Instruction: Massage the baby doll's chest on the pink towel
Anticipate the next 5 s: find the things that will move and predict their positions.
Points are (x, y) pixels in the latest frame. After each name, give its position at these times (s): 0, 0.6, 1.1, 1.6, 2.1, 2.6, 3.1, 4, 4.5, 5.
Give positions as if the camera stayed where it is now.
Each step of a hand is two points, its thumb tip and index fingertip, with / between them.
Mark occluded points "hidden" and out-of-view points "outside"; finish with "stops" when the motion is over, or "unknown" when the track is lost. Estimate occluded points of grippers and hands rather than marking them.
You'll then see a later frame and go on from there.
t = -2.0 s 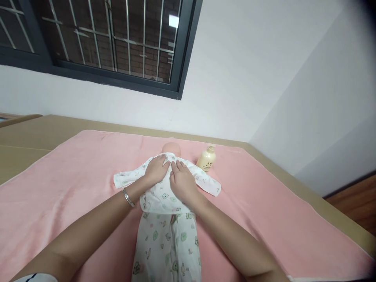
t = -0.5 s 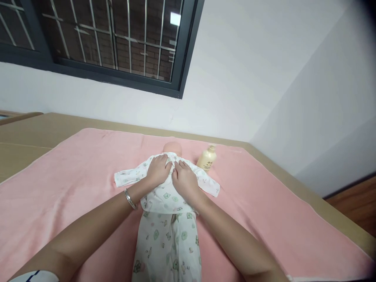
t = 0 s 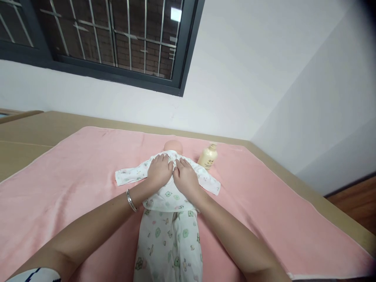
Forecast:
left hand: (170, 160)/(168, 156) (172, 160)/(171, 159) (173, 162)/(173, 160) (173, 164)/(175, 160) (171, 161)/(172, 155) (169, 160)/(170, 155) (170, 160)/(170, 155) (182, 152)/(184, 151) (195, 134)/(202, 141) (184, 137)/(195, 141)
right hand: (177, 167)/(174, 160) (177, 167)/(175, 159) (177, 165)/(175, 158) (177, 162)/(174, 156) (178, 160)/(174, 154) (174, 163)/(171, 154) (178, 160)/(176, 149) (187, 156)/(184, 144) (216, 150)/(212, 141) (206, 151)/(210, 142)

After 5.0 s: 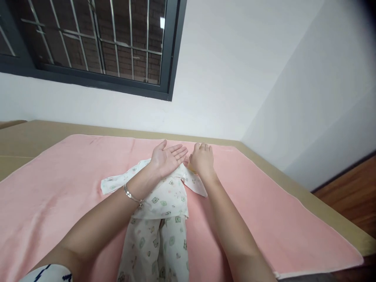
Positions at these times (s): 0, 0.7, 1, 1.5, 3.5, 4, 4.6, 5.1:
left hand: (168, 140)/(181, 144) (142, 137)/(160, 138) (149, 144)/(164, 145) (139, 141)/(157, 138) unknown
right hand: (194, 153)/(197, 144) (189, 156)/(199, 142) (185, 160)/(192, 149) (117, 205)/(141, 156) (102, 278)/(95, 228) (143, 182)/(139, 158) (161, 163)/(164, 156) (166, 162)/(165, 159)

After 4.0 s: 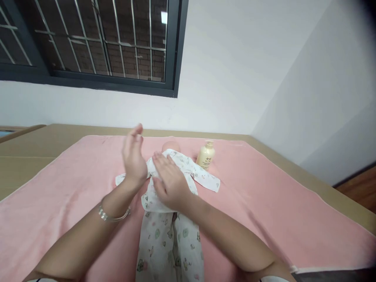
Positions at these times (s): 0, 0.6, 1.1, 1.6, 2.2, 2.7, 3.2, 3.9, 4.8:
left hand: (138, 135)/(142, 126) (162, 157)/(165, 154) (163, 158)/(166, 154) (164, 159)/(168, 156) (167, 160)/(167, 159) (167, 160)/(167, 160) (167, 161)/(168, 158) (169, 160)/(171, 161) (169, 161)/(169, 159)
right hand: (156, 178)/(151, 155) (170, 160)/(173, 153) (175, 159)/(174, 156) (172, 160)/(171, 154) (173, 163)/(172, 160) (172, 165)/(172, 161) (174, 161)/(173, 164) (173, 163)/(171, 162) (173, 161)/(173, 160)

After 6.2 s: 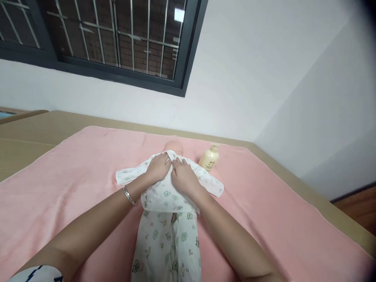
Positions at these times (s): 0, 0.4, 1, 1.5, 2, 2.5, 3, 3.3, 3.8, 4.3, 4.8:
left hand: (170, 158)/(172, 158) (173, 164)/(172, 160) (170, 160)/(170, 156) (172, 163)/(173, 158) (173, 165)/(175, 161) (175, 167)/(176, 160) (170, 160)/(172, 159) (170, 160)/(170, 156) (166, 160)/(169, 156) (166, 159)/(169, 156) (183, 163)/(180, 153)
right hand: (175, 167)/(172, 160) (178, 162)/(177, 158) (177, 160)/(176, 156) (177, 162)/(177, 156) (178, 160)/(175, 161) (180, 160)/(175, 161) (176, 163)/(174, 158) (182, 159)/(180, 160) (175, 161)/(172, 153) (176, 161)/(174, 152) (212, 149)/(205, 138)

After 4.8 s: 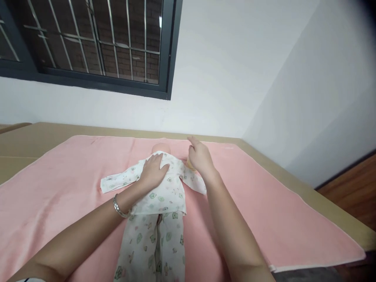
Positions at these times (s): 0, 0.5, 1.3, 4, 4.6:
left hand: (168, 163)/(165, 153) (180, 135)/(189, 141) (161, 139)/(178, 145) (151, 192)/(144, 152) (139, 138)/(143, 132)
right hand: (193, 146)/(187, 136) (199, 148)/(195, 138) (189, 154)/(194, 140) (150, 201)/(155, 159) (137, 182)/(140, 155)

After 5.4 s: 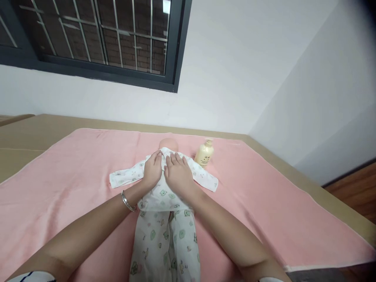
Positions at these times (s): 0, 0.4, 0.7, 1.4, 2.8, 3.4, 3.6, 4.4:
left hand: (160, 154)/(163, 151) (161, 155)/(164, 151) (162, 157)/(164, 152) (166, 162)/(164, 154) (164, 159)/(163, 153) (164, 160)/(164, 157) (168, 167)/(170, 159) (163, 158)/(166, 157)
right hand: (166, 166)/(167, 156) (171, 159)/(172, 152) (164, 167)/(164, 156) (172, 161)/(171, 155) (172, 159)/(171, 153) (170, 163)/(167, 157) (174, 159)/(172, 154) (168, 165)/(166, 157)

